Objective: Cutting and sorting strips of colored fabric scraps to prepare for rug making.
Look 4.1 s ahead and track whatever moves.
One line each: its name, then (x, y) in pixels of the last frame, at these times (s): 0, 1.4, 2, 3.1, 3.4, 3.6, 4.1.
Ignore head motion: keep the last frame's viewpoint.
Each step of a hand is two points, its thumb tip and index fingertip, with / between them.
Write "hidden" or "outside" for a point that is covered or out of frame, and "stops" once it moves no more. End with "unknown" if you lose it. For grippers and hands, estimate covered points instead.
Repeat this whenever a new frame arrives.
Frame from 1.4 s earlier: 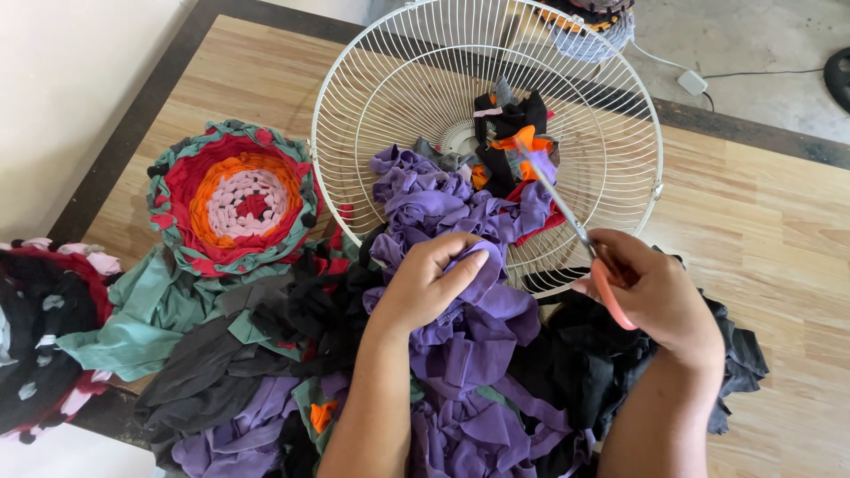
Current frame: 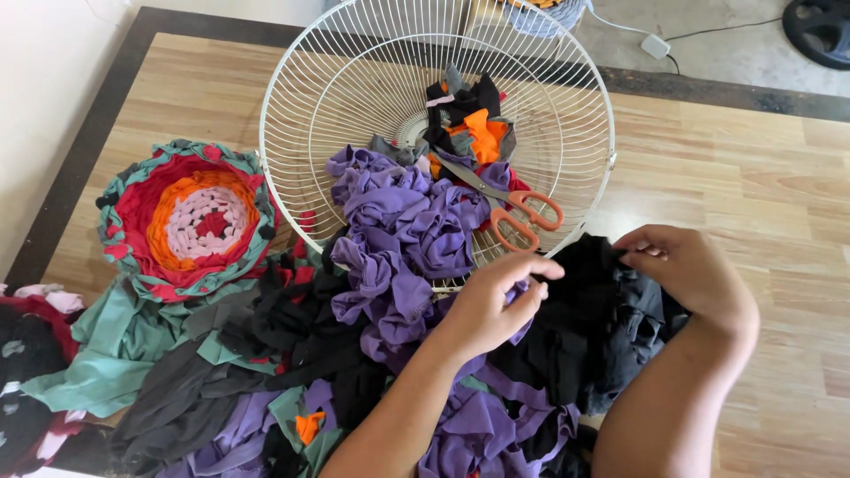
bunch of black fabric strips: (604, 319) (568, 315) (585, 320) (574, 320) (573, 327) (561, 320) (558, 320)
long purple fabric strip: (521, 299) hidden hidden (510, 309) (474, 294) (451, 284) (419, 283)
left hand: (548, 289)/(558, 273) (500, 299)/(497, 291) (538, 333)/(539, 318) (564, 308)/(551, 268) (538, 273)/(528, 265) (429, 236)/(442, 227) (361, 219)/(375, 237)
right hand: (627, 260)/(617, 247) (595, 259)/(572, 244) (568, 255)/(565, 243) (574, 269)/(569, 258) (556, 265)/(541, 257) (532, 290)/(522, 278) (554, 292)/(548, 300)

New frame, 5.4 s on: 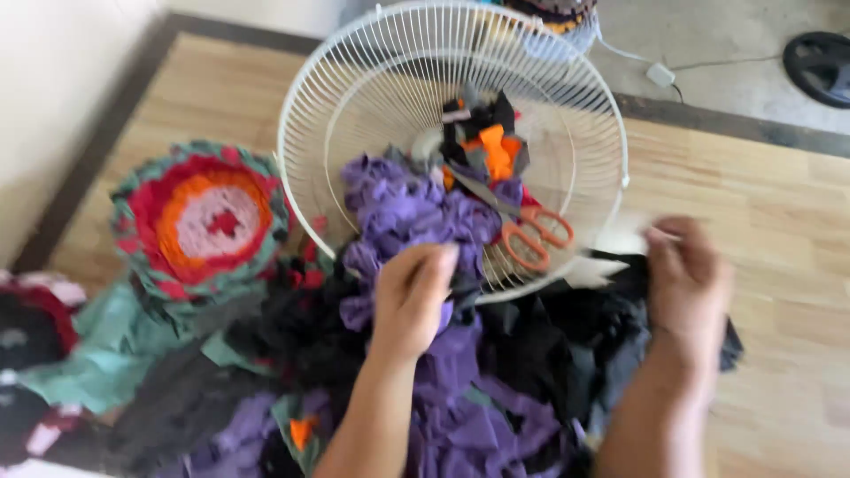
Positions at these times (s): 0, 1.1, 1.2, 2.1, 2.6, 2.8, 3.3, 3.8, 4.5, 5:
bunch of black fabric strips: (578, 332) (617, 339) (614, 342) (596, 333) (593, 332) (584, 331) (579, 331) (563, 314) (610, 329) (627, 328)
left hand: (476, 254)/(472, 272) (567, 370)/(555, 352) (564, 360)/(545, 346) (519, 293)/(527, 274) (574, 363)/(553, 355) (567, 371)/(544, 367) (521, 298)/(514, 307) (491, 272)/(507, 256) (508, 291)/(505, 298) (559, 251)/(562, 246)
right hand: (713, 215)/(710, 217) (651, 310)/(651, 300) (628, 320)/(638, 316) (598, 340)/(586, 311) (610, 235)/(602, 267) (600, 228)/(593, 258) (596, 279)/(590, 271) (526, 358)/(530, 295) (638, 323)/(607, 281) (523, 359)/(524, 293)

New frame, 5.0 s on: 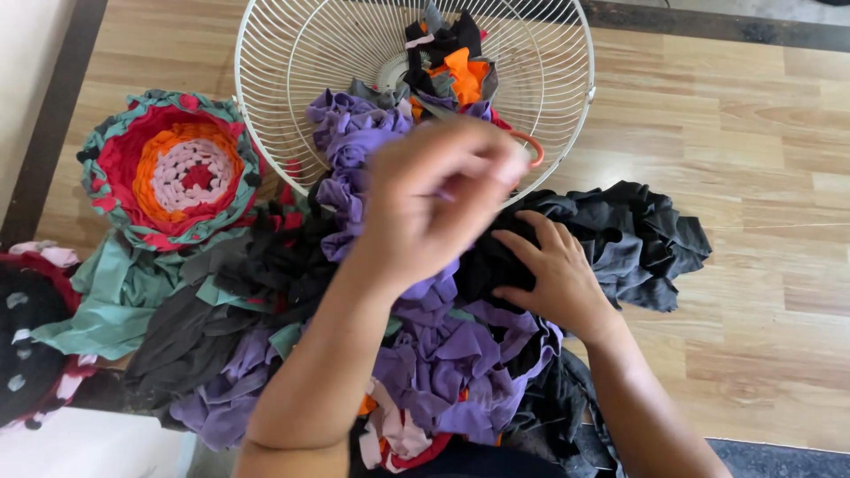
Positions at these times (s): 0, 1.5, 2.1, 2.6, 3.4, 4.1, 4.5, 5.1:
bunch of black fabric strips: (591, 252) (548, 276) (612, 215) (604, 230) (598, 237) (604, 234) (609, 226) (607, 242)
left hand: (506, 167)/(510, 163) (462, 338)/(468, 300) (581, 234)/(584, 168) (461, 348)/(464, 338) (478, 276)/(480, 276) (472, 294)/(451, 321) (488, 326)/(455, 351) (460, 296)/(454, 290)
right hand: (500, 291)/(496, 230) (575, 279)/(562, 252) (645, 220)/(665, 184) (606, 299)/(573, 238) (574, 286)/(565, 263) (539, 240)/(543, 266) (547, 212)/(558, 240) (525, 266)/(534, 245)

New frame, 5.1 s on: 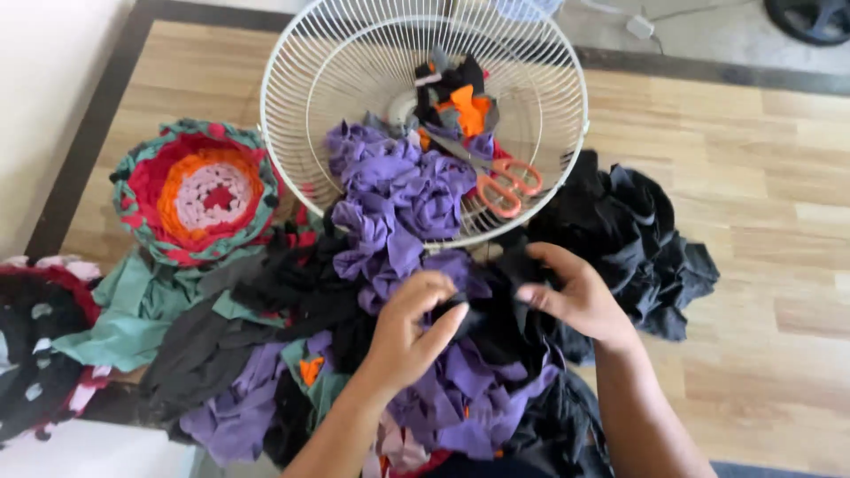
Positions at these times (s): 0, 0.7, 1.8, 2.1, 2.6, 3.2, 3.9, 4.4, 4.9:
bunch of black fabric strips: (598, 252) (613, 240) (569, 261) (574, 257) (638, 240) (611, 246) (609, 243) (597, 226) (590, 235)
left hand: (458, 304)/(453, 299) (487, 359)/(499, 312) (528, 326)/(508, 228) (519, 262)/(523, 236) (509, 305)/(509, 269) (516, 352)/(512, 345) (459, 304)/(447, 305) (446, 304)/(430, 303) (441, 301)/(428, 300)
right hand: (521, 276)/(530, 256) (702, 197)/(678, 170) (579, 222)/(583, 194) (553, 288)/(543, 232) (741, 158)/(743, 160) (566, 312)/(549, 291) (540, 292)/(535, 253) (642, 230)/(642, 220) (570, 249)/(576, 220)

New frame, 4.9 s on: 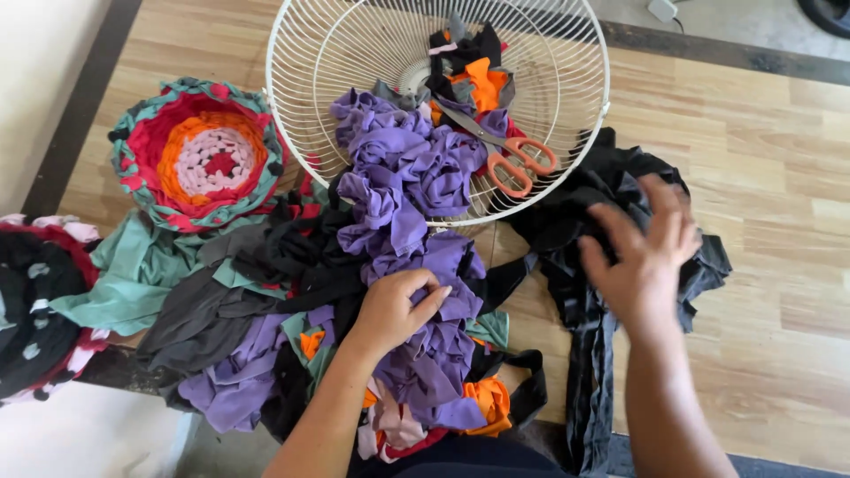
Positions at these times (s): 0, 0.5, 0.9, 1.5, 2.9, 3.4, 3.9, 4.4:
bunch of black fabric strips: (611, 232) (611, 237) (593, 253) (615, 252) (617, 296) stops
long purple fabric strip: (441, 259) (441, 259) (441, 259) (441, 259) (442, 317) (514, 269) (469, 279) (461, 225)
left hand: (447, 290)/(434, 289) (454, 311)/(450, 295) (532, 302)/(519, 272) (495, 340)/(463, 353) (421, 270)/(429, 258) (377, 306)/(362, 291) (494, 300)/(467, 241) (204, 248)/(232, 233)
right hand: (582, 247)/(590, 217) (613, 233)/(597, 223) (611, 252)/(592, 247) (632, 228)/(630, 230) (440, 342)/(423, 282) (640, 219)/(640, 211) (499, 259)/(501, 247) (677, 207)/(665, 186)

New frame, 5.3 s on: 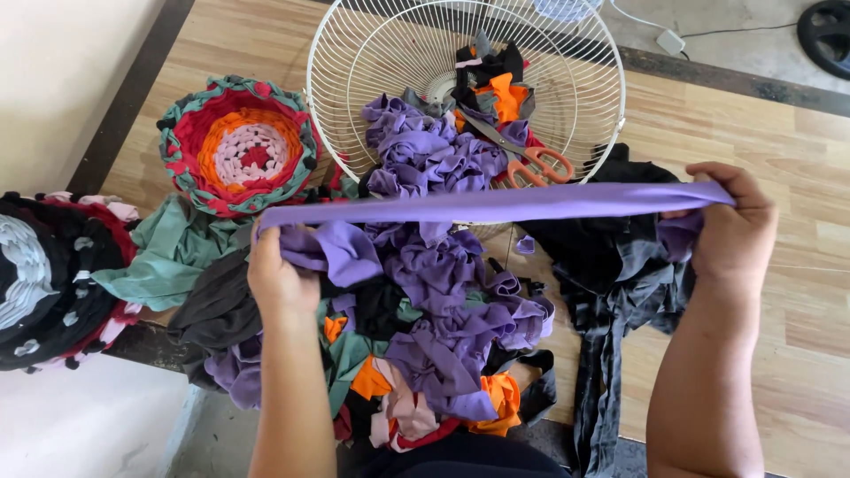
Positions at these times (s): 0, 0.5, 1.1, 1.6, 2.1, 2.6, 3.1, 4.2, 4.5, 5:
long purple fabric strip: (485, 206) (463, 272) (545, 225) (498, 263) (282, 322) (350, 295) stops
purple fabric strip: hidden hidden hidden hidden (453, 345) (443, 320) (443, 343) (488, 291) (514, 280) (447, 309)
left hand: (273, 223)/(282, 216) (389, 253)/(405, 238) (338, 231)/(360, 210) (498, 282)/(496, 251) (299, 336)/(344, 288) (424, 330)/(432, 277) (446, 299)/(448, 289) (495, 308)/(492, 305) (477, 317)/(477, 316) (427, 280)/(423, 280)
right hand: (693, 181)/(683, 170) (539, 255)/(533, 211) (763, 188)/(722, 178) (529, 290)/(502, 257) (483, 262)/(470, 254) (462, 316)/(446, 263) (458, 359)/(471, 354) (494, 294)/(489, 283) (593, 224)/(577, 235) (481, 314)/(487, 301)

